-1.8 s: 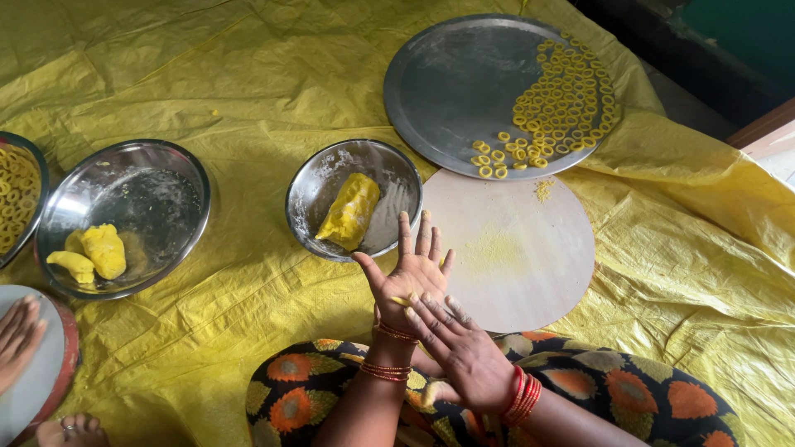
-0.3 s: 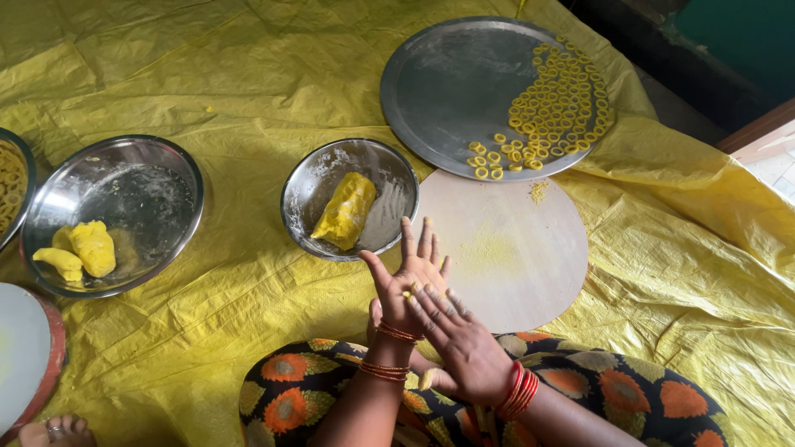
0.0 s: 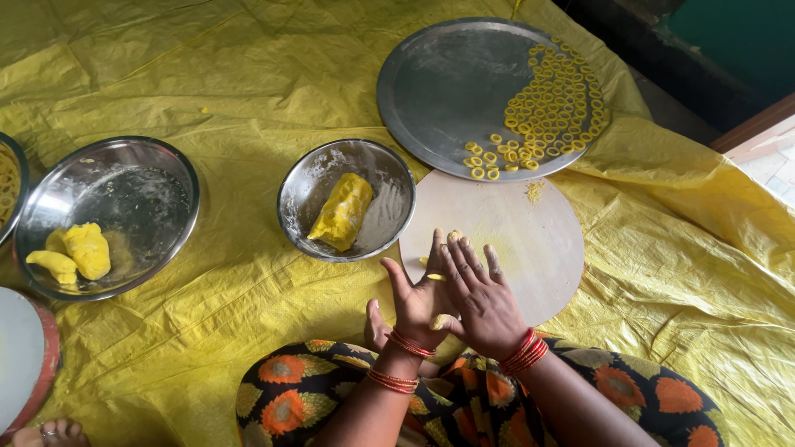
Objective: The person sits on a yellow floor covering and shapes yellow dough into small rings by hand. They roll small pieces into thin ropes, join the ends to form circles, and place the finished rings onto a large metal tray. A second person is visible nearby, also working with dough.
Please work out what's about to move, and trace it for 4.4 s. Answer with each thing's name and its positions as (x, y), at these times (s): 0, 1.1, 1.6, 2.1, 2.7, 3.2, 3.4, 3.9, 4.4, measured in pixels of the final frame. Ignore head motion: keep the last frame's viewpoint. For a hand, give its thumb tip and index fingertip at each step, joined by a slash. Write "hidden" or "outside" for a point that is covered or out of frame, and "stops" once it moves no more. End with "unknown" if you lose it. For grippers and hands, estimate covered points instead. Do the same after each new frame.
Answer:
small yellow dough rope/ring: (435, 277) hidden (448, 284) (476, 282) (479, 266) (475, 271) (473, 268) (478, 275) (479, 280)
left hand: (378, 260)/(439, 227) (381, 253)/(430, 223) (372, 252)/(430, 218) (423, 246)/(446, 236) (456, 264)/(470, 256) (452, 269)/(462, 251) (454, 269)/(456, 248) (463, 271)/(467, 262) (467, 271)/(469, 264)
right hand: (429, 327)/(447, 250) (427, 350)/(422, 282) (466, 291)/(464, 264) (481, 285)/(478, 276) (499, 268)/(494, 259) (497, 267)/(496, 257) (498, 266)/(496, 256) (492, 271)/(488, 260) (488, 276)/(484, 264)

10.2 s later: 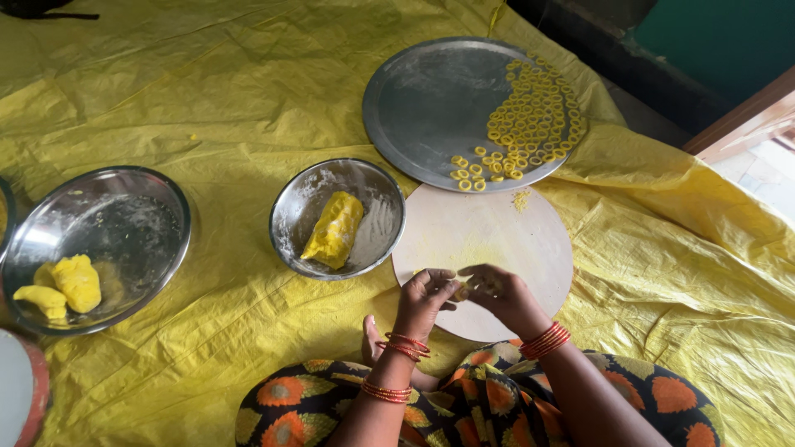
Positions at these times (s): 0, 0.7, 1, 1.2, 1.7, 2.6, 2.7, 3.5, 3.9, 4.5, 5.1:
small yellow dough rope/ring: (461, 289) (509, 162) hidden hidden hidden hidden hidden hidden hidden hidden hidden
left hand: (456, 283)/(454, 278) (459, 308)/(444, 286) (457, 340)/(448, 318) (443, 381)/(433, 359) (456, 388)/(446, 380) (447, 355)/(441, 358) (417, 330)/(414, 336) (482, 401)/(465, 384) (424, 334)/(421, 326) (432, 328)/(414, 301) (444, 351)/(431, 331)
right hand: (469, 293)/(464, 276) (515, 171)/(515, 156) (518, 284)/(517, 273) (539, 309)/(541, 293) (554, 310)/(557, 290) (576, 319)/(578, 298) (584, 320)/(584, 297) (579, 330)/(577, 303) (582, 333)/(579, 306) (501, 316)/(501, 282) (490, 362)/(490, 355)

